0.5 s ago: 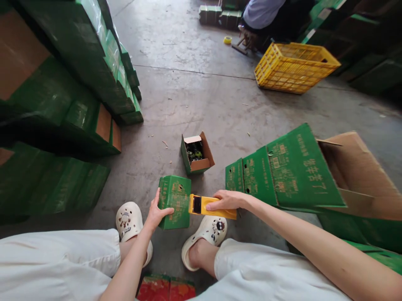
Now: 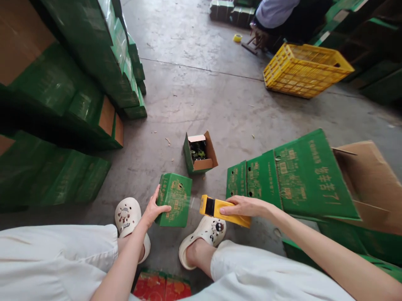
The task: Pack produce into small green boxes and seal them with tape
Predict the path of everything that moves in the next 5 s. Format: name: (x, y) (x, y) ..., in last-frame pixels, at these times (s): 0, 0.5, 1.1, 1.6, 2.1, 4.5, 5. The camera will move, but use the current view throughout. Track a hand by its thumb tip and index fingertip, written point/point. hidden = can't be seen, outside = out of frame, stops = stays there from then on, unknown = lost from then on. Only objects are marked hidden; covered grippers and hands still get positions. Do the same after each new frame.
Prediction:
small green box, closed: (174, 200) (165, 199) (161, 194) (157, 190) (157, 187) hidden (154, 190)
yellow tape dispenser: (224, 211) (196, 204) (185, 201) (203, 202) (190, 191) (200, 209) (190, 178)
left hand: (170, 206)/(158, 186) (157, 197)/(153, 186) (163, 207)/(152, 184) (153, 201)/(143, 180) (150, 195)/(150, 184) unknown
right hand: (220, 212)/(228, 215) (194, 206)/(200, 206) (181, 201)/(187, 204) (202, 202)/(211, 205) (185, 191)/(195, 195) (200, 207)/(207, 209) (191, 179)/(208, 178)

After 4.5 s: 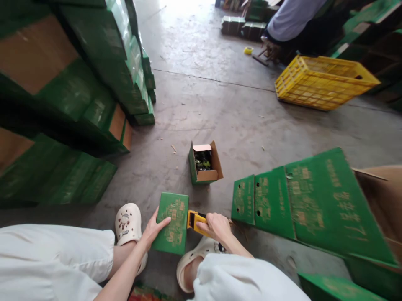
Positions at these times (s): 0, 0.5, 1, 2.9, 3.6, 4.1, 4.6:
small green box, closed: hidden (154, 199) outside hidden hidden hidden hidden
yellow tape dispenser: (201, 223) (191, 190) outside (231, 179) (219, 214) (214, 219) (214, 219)
small green box of produce: (205, 164) (205, 164) (205, 164) hidden (174, 202) stops
right hand: (201, 221)/(209, 224) (192, 192)/(210, 192) outside (227, 181)/(233, 183) (213, 216)/(218, 210) (178, 199)/(178, 199) (174, 198)/(174, 200)

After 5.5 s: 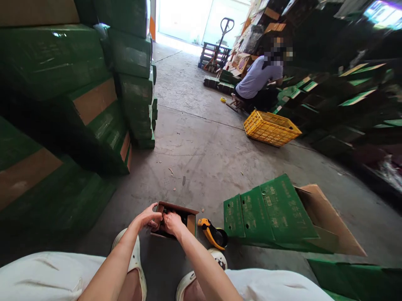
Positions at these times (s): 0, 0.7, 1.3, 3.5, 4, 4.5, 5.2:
small green box of produce: (175, 222) (175, 223) (175, 229) (186, 234) (179, 220) (185, 204) (184, 198)
left hand: (163, 217)/(157, 205) (164, 218)/(159, 205) (166, 225)/(162, 206) (155, 221)/(150, 209) (168, 209)/(164, 197) (174, 199)/(169, 189) (172, 195)/(165, 191)
right hand: (161, 227)/(163, 219) (163, 221)/(163, 217) (167, 225)/(165, 220) (222, 228)/(217, 223) unknown

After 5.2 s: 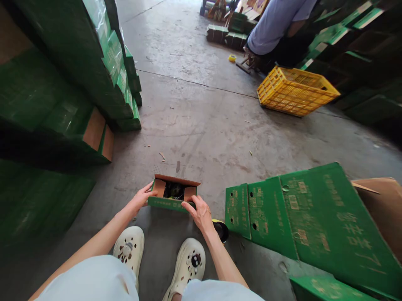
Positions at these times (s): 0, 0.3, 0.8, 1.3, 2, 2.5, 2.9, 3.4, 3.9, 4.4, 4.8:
yellow tape dispenser: (220, 230) (220, 230) (220, 230) (220, 230) (220, 230) (220, 230) (214, 229) (212, 221) (171, 202) stops
small green box of produce: (173, 193) (175, 194) (175, 199) (174, 204) (177, 200) (177, 202) (175, 199) (175, 201) (175, 207) (161, 204) (161, 204)
left hand: (158, 189)/(153, 182) (161, 195)/(153, 176) (161, 197)/(155, 177) (162, 200)/(165, 189) (167, 210)/(175, 191) (172, 214)/(175, 183) (165, 212)/(169, 187) (165, 213)/(170, 188) (166, 218)/(171, 192) (139, 191)/(150, 194) (145, 190)/(150, 194)
right hand: (183, 202)/(187, 205) (183, 198)/(196, 187) (193, 195)/(190, 191) (187, 208)/(182, 199) (177, 221)/(181, 188) (174, 214)/(178, 187) (198, 219)/(205, 208) (212, 225)/(213, 229) (163, 202)/(176, 205) (161, 200)/(174, 202) (158, 199)/(172, 202)

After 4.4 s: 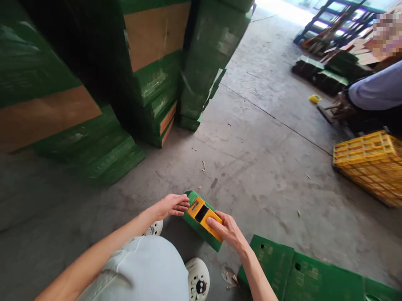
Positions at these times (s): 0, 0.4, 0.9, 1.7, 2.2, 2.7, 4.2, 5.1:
yellow tape dispenser: (206, 219) (204, 217) (214, 231) (214, 228) (213, 227) (214, 228) (236, 248) (246, 288)
left hand: (186, 195)/(190, 201) (193, 198)/(191, 202) (166, 184)/(165, 189) (174, 187)/(174, 191) (181, 196)/(182, 196) (186, 193)/(185, 190) (193, 233)/(215, 211) (181, 234)/(205, 216)
right hand: (207, 217)/(214, 226) (204, 215)/(212, 224) (213, 225)/(223, 237) (213, 224)/(224, 238) (214, 223)/(224, 237) (214, 223)/(224, 237) (229, 242)/(243, 256) (240, 282)/(250, 290)

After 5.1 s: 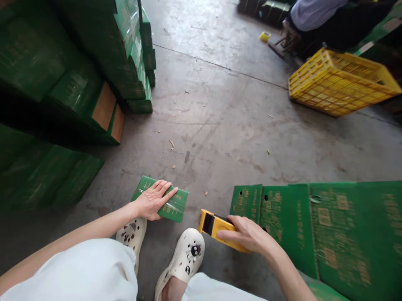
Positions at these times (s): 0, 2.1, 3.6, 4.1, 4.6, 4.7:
yellow tape dispenser: (224, 231) (200, 206) hidden (202, 245) (225, 272) (233, 247)
small green box of produce: (161, 199) (120, 197) hidden hidden hidden hidden
small green box with open flaps: (358, 238) (358, 238) (358, 238) (287, 215) (222, 193) (201, 185)
left hand: (161, 214)/(177, 189) (128, 210)/(133, 178) outside/(329, 248) unknown
right hand: (216, 229)/(228, 231) (198, 203)/(208, 214) unknown

